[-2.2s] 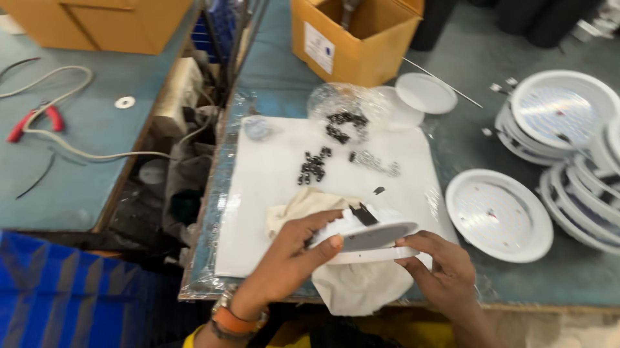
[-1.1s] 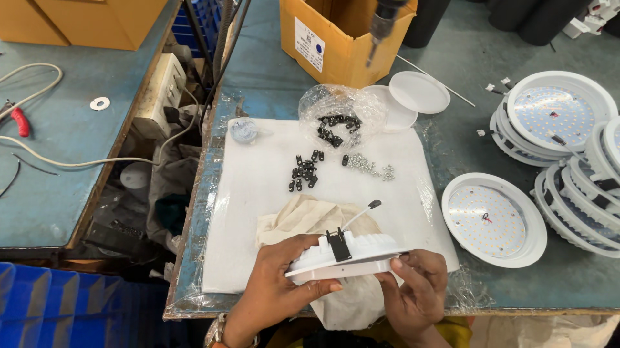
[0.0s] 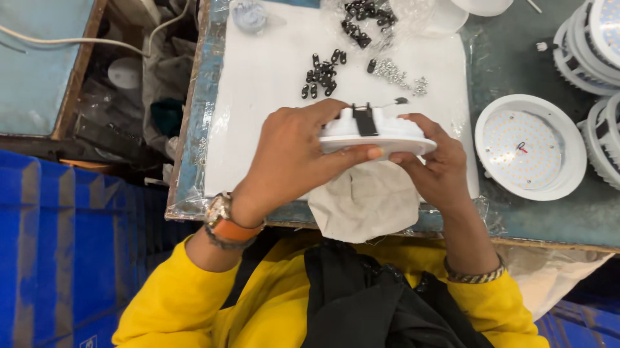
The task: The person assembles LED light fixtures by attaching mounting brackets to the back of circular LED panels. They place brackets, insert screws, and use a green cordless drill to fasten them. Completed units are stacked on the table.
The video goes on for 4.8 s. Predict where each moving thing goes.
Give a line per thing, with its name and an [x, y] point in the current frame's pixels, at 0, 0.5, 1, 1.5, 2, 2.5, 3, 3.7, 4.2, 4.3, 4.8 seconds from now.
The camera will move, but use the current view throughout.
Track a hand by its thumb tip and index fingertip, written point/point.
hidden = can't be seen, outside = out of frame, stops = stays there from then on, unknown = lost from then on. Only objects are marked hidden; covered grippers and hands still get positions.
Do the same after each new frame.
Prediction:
round white LED fixture: [376, 135] [378, 124] [381, 145] [368, 183] [365, 202] [350, 191] [351, 191] [364, 184] [372, 179] [375, 179] [378, 181]
cream cloth: [363, 193] [358, 188] [338, 123] stops
small silver screw: hidden hidden hidden hidden hidden hidden hidden hidden [421, 79] [429, 69] [397, 196]
left hand: [378, 158]/[349, 124] [401, 126]/[348, 113] [400, 161]/[362, 131] [364, 206]/[357, 131] [361, 226]/[367, 151] [346, 217]/[348, 150] [343, 218]/[353, 154] [366, 213]/[372, 146] [372, 206]/[387, 137] [368, 209]/[389, 140] [379, 208]/[403, 138]
right hand: [390, 157]/[402, 119] [373, 231]/[372, 209] [400, 217]/[398, 204] [370, 216]/[379, 168] [376, 151]/[375, 182] [359, 216]/[361, 188] [369, 203]/[366, 184] [427, 78]/[425, 75] [425, 81]/[423, 78] [432, 75]/[431, 70] [415, 202]/[406, 195]

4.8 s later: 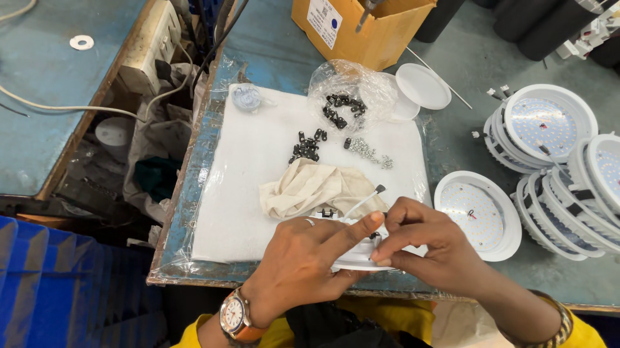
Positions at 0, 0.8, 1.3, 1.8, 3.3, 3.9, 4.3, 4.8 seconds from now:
green electric drill: [371, 7] [371, 7] [371, 7] [371, 7] [514, 276] [499, 270] [523, 269] [518, 264]
left hand: [359, 271]/[377, 211] [368, 268]/[383, 208] [370, 269]/[385, 210] [368, 265]/[378, 205] [357, 269]/[372, 210] [372, 267]/[378, 207] stops
right hand: [388, 265]/[381, 258] [393, 259]/[380, 255] [394, 260]/[385, 256] [403, 235]/[399, 223] outside [600, 319]/outside outside outside

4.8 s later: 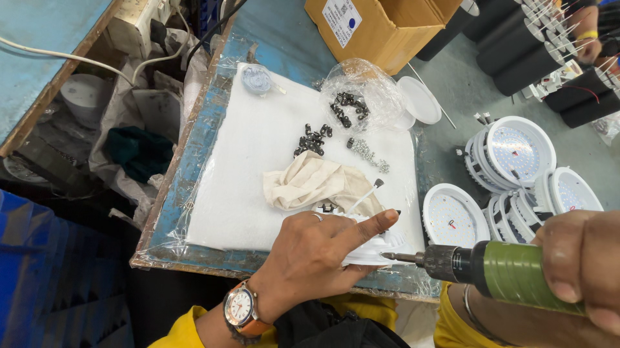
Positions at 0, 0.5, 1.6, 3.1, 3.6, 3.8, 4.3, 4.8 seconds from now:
round white LED fixture: [360, 240] [357, 238] [423, 188] [337, 246] [353, 241] stops
green electric drill: [523, 274] [512, 275] hidden [448, 41] stops
small silver screw: hidden hidden hidden [376, 158] [388, 158] [368, 251] [363, 250] [361, 246]
left hand: [371, 266]/[392, 208] [379, 267]/[392, 205] [370, 206]/[322, 141] [328, 275]/[352, 217] [349, 265]/[368, 207] [347, 266]/[372, 209] [351, 266]/[378, 206] [350, 263]/[379, 204]
right hand: [617, 329]/outside [617, 331]/[613, 325] [427, 215]/[462, 174] [377, 159]/[377, 156] [391, 164]/[390, 161] [385, 251]/[382, 247] [380, 258]/[374, 249] [377, 255]/[372, 247]

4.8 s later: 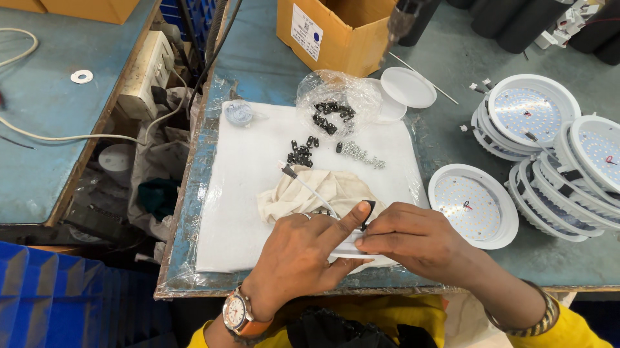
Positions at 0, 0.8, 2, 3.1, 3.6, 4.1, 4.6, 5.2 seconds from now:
round white LED fixture: [349, 240] [348, 242] [351, 235] [355, 240] [359, 237] [348, 244] [328, 281] [323, 217]
green electric drill: [405, 17] [405, 17] outside [534, 227] [531, 251] [525, 208] [500, 97] [338, 3]
small silver screw: [356, 246] [355, 254] [362, 247] [371, 247] [377, 243] hidden hidden hidden
left hand: [353, 264]/[364, 200] [359, 265]/[366, 202] [366, 257]/[370, 199] [376, 261]/[380, 200] [380, 257]/[381, 197] [364, 270]/[377, 223] [323, 315]/[327, 307] [277, 208]/[310, 201]
right hand: [376, 251]/[364, 244] [377, 257]/[362, 251] outside outside/[545, 187] [584, 290]/[559, 215] [583, 241]/[556, 171] [433, 169]/[434, 140] [371, 236]/[380, 220]

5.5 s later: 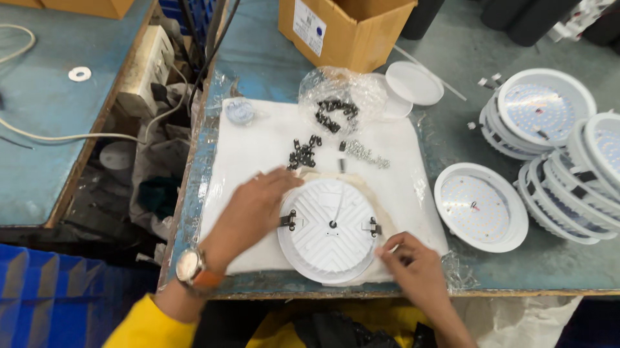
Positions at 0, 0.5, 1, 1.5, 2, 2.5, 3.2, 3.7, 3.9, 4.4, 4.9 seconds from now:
round white LED fixture: [329, 230] [332, 230] [336, 233] [336, 233] [336, 233] [339, 233] [339, 232] [340, 236] stops
small black cable clamp: hidden hidden hidden hidden hidden hidden hidden hidden hidden [320, 146] [359, 236]
left hand: [285, 206]/[303, 186] [345, 280]/[327, 217] [355, 280]/[338, 223] [354, 279]/[337, 230] [354, 279]/[337, 230] [355, 275]/[339, 227] [352, 283]/[347, 236] [351, 283]/[345, 246] [356, 281]/[347, 246] [355, 282]/[348, 246] [354, 292]/[350, 258]
right hand: [377, 249]/[386, 245] [338, 220]/[341, 212] [346, 213]/[353, 214] [347, 214]/[353, 216] [345, 222]/[354, 222] [351, 229]/[348, 225] [348, 258]/[349, 248] [336, 145]/[333, 143] [328, 137]/[321, 135] [325, 149]/[324, 145] [363, 231]/[358, 229]

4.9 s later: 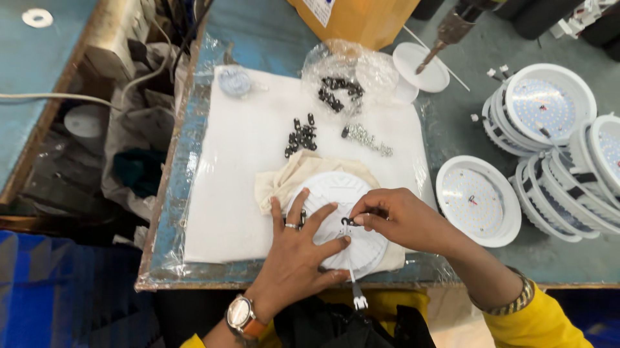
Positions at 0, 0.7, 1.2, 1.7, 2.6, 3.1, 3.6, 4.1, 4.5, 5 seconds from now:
green electric drill: [463, 17] hidden hidden outside [507, 205] [500, 205] [494, 208] [484, 215] [468, 214] [494, 189]
left hand: [347, 279]/[345, 245] [351, 280]/[347, 250] [343, 234]/[346, 232] [339, 234]/[337, 233] [341, 235]/[340, 234] [342, 236]/[341, 235] [342, 237]/[341, 236] [342, 238]/[342, 235] [345, 237]/[341, 234] [354, 252]/[340, 232]
right hand: [360, 218]/[355, 216] [349, 229]/[348, 226] [351, 228]/[352, 223] outside outside/[466, 193] [594, 243]/[447, 196] [601, 254]/[445, 202] [553, 262]/[437, 214] [542, 248]/[432, 212] [597, 218]/[449, 199]

